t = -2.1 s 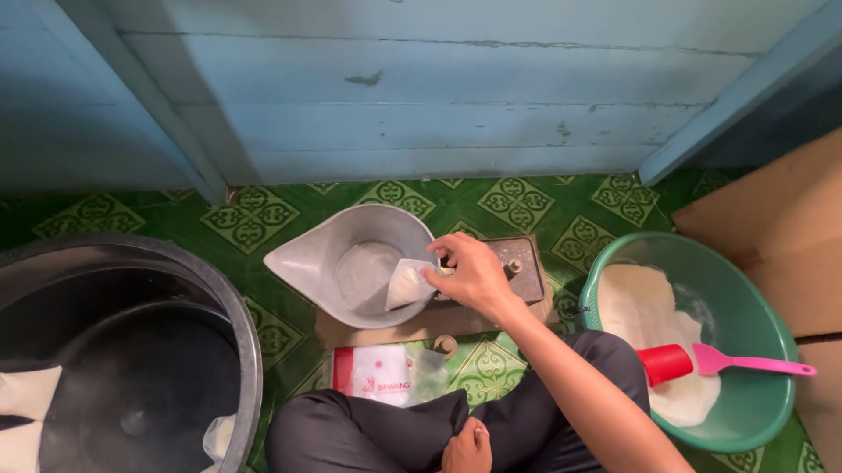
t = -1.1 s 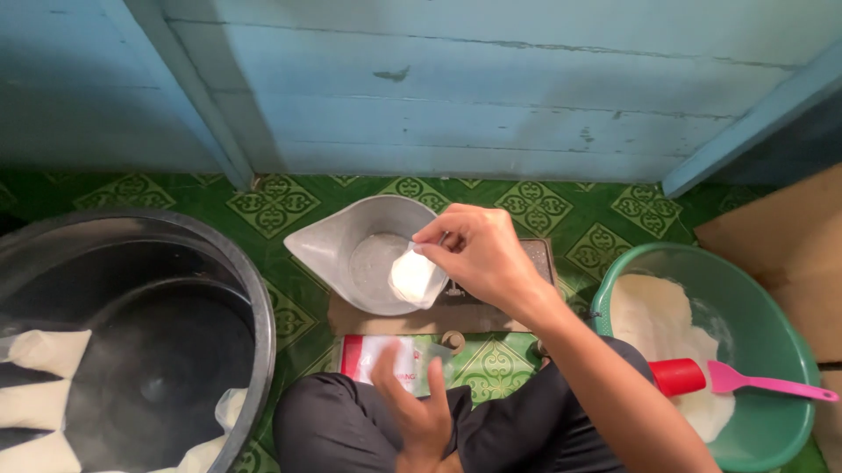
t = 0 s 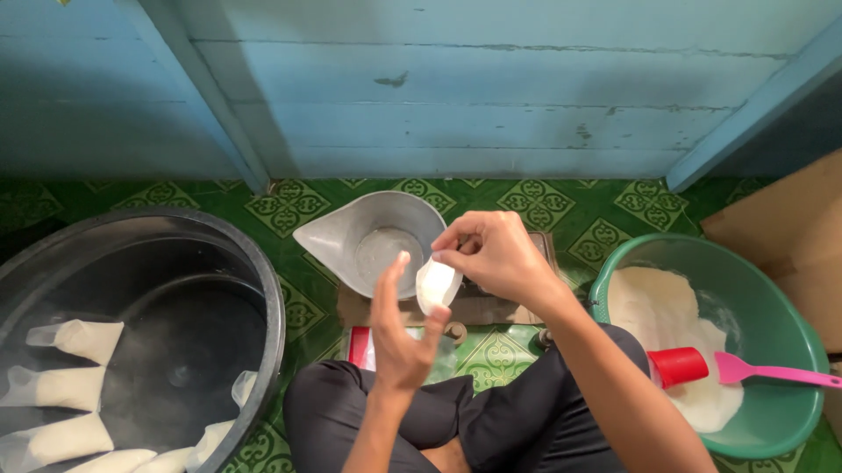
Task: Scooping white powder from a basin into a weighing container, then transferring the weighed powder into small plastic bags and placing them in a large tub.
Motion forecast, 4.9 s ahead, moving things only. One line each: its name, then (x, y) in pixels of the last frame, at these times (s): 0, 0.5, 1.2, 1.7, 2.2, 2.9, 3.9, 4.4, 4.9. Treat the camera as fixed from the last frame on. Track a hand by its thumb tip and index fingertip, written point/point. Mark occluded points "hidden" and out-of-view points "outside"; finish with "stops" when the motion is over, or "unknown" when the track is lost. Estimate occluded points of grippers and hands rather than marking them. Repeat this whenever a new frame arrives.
small clear plastic bag of white powder: (437, 284) (427, 254) (426, 264) (424, 261) (393, 270) stops
left hand: (445, 306)/(405, 256) (414, 234)/(417, 235) (411, 247)/(412, 248) (422, 248)/(410, 245) (576, 282)/(577, 276) (761, 439)/(767, 413) (721, 395)/(750, 404) (683, 353)/(748, 391) (664, 343)/(719, 359)
right hand: (442, 260)/(440, 249) (437, 231)/(432, 222) (429, 243)/(426, 237) (430, 247)/(434, 228) (607, 285)/(590, 291) (826, 429)/(747, 379) (745, 393)/(737, 378) (676, 424)/(674, 374) (730, 412)/(776, 402)

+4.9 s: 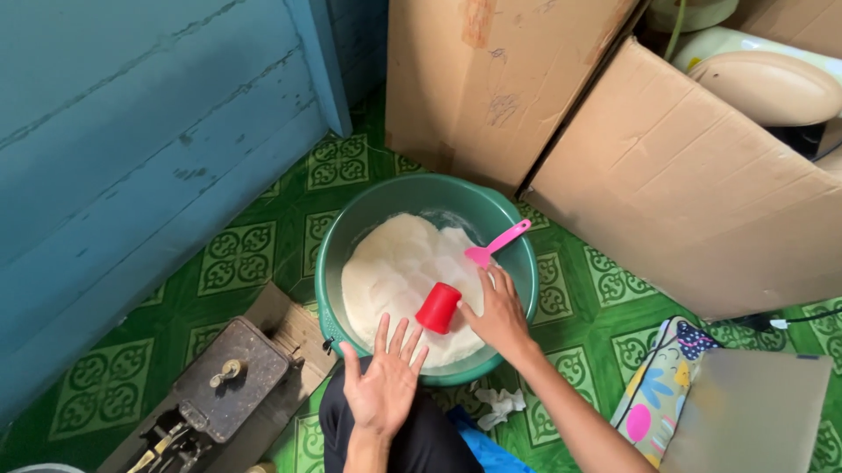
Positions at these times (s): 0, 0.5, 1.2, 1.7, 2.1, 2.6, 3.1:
red plastic cup: (439, 307) (427, 310) (391, 263) (415, 280) (424, 289) (424, 289) (307, 324)
left hand: (341, 343)/(391, 311) (426, 380)/(425, 379) (424, 420)/(418, 427) (424, 422)/(417, 431) (422, 426)/(416, 433) (385, 466)/(379, 472) outside
right hand: (461, 305)/(479, 268) (425, 331)/(426, 284) (385, 285)/(390, 241) (411, 285)/(428, 270) (421, 298)/(435, 275) (424, 299)/(436, 273) (295, 345)/(296, 323)

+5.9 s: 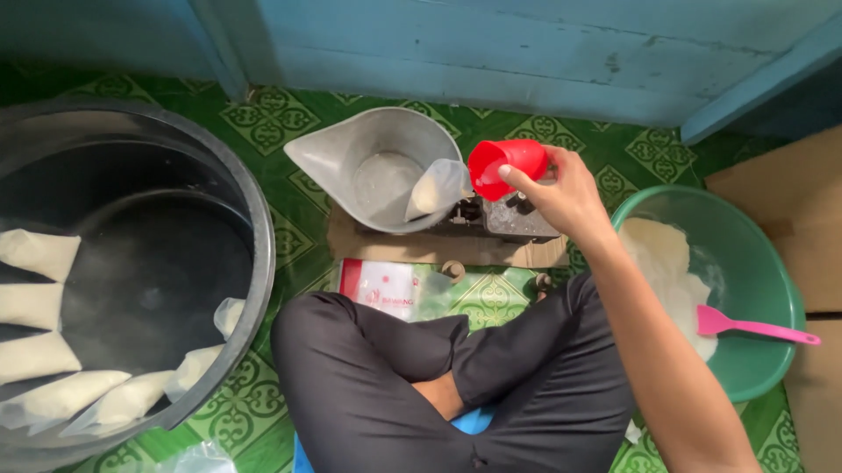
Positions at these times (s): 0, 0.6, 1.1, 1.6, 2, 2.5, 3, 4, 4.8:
red plastic cup: (507, 167) (496, 157) (495, 150) (491, 151) (488, 150) (488, 151) (483, 152) (489, 153) (662, 234)
right hand: (503, 175)/(538, 155) (482, 180)/(529, 136) (485, 178)/(528, 126) (482, 184)/(521, 129) (482, 184)/(517, 128) (479, 185)/(516, 127) (475, 186)/(510, 126) (480, 186)/(519, 130) (683, 247)/(677, 237)

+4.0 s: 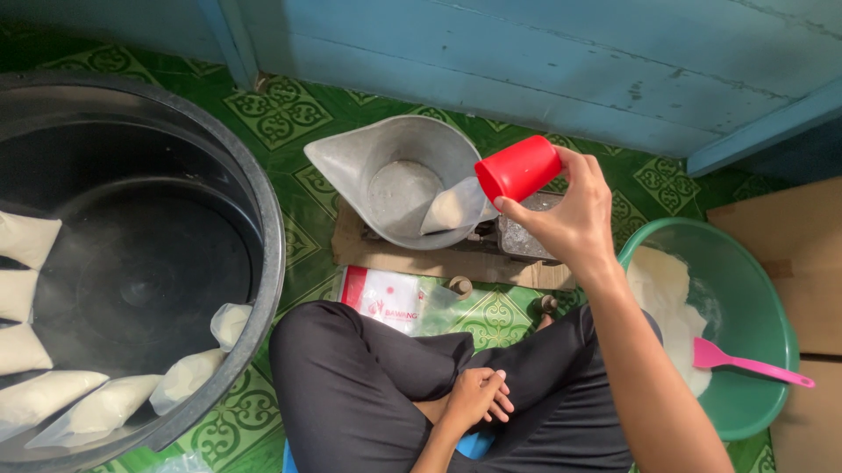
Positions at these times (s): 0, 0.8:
red plastic cup: (518, 171) (681, 266)
right hand: (506, 205)/(552, 150) (703, 283)/(694, 270)

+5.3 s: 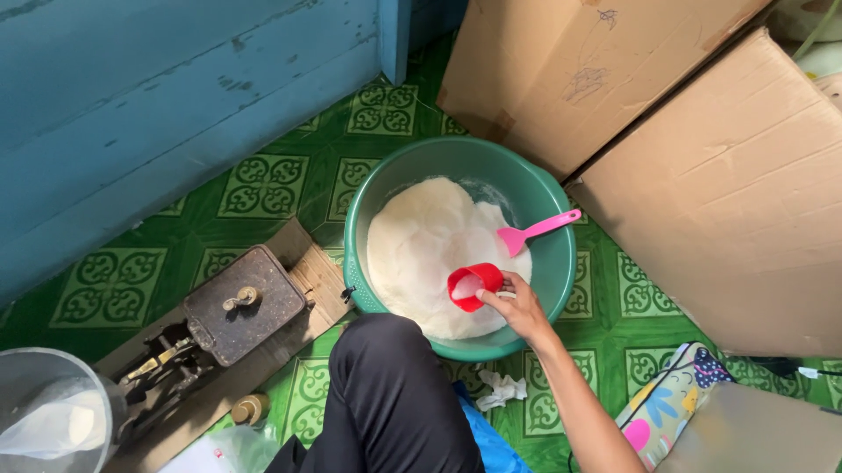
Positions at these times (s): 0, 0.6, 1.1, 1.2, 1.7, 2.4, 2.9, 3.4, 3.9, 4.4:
red plastic cup: (475, 285) (484, 295) (487, 291) (487, 290) (478, 295) (483, 296) (486, 296) stops
right hand: (475, 295)/(494, 276) (495, 308)/(502, 282) (500, 308)/(505, 276) (498, 306)/(505, 275) (487, 312)/(502, 277) (484, 312)/(507, 281) (489, 309)/(506, 284) (490, 306)/(508, 284) stops

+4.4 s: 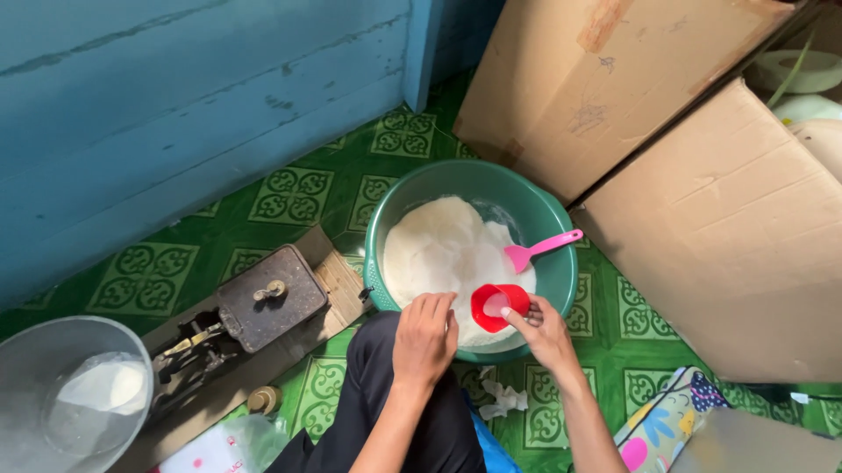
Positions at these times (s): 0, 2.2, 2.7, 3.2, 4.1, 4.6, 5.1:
red plastic cup: (500, 306) outside outside (327, 399) (78, 358) (60, 355) (37, 365)
right hand: (499, 312)/(520, 298) outside outside/(239, 460) (338, 406)/(348, 371) (89, 392)/(101, 310) (83, 387)/(72, 311) (61, 400)/(43, 325)

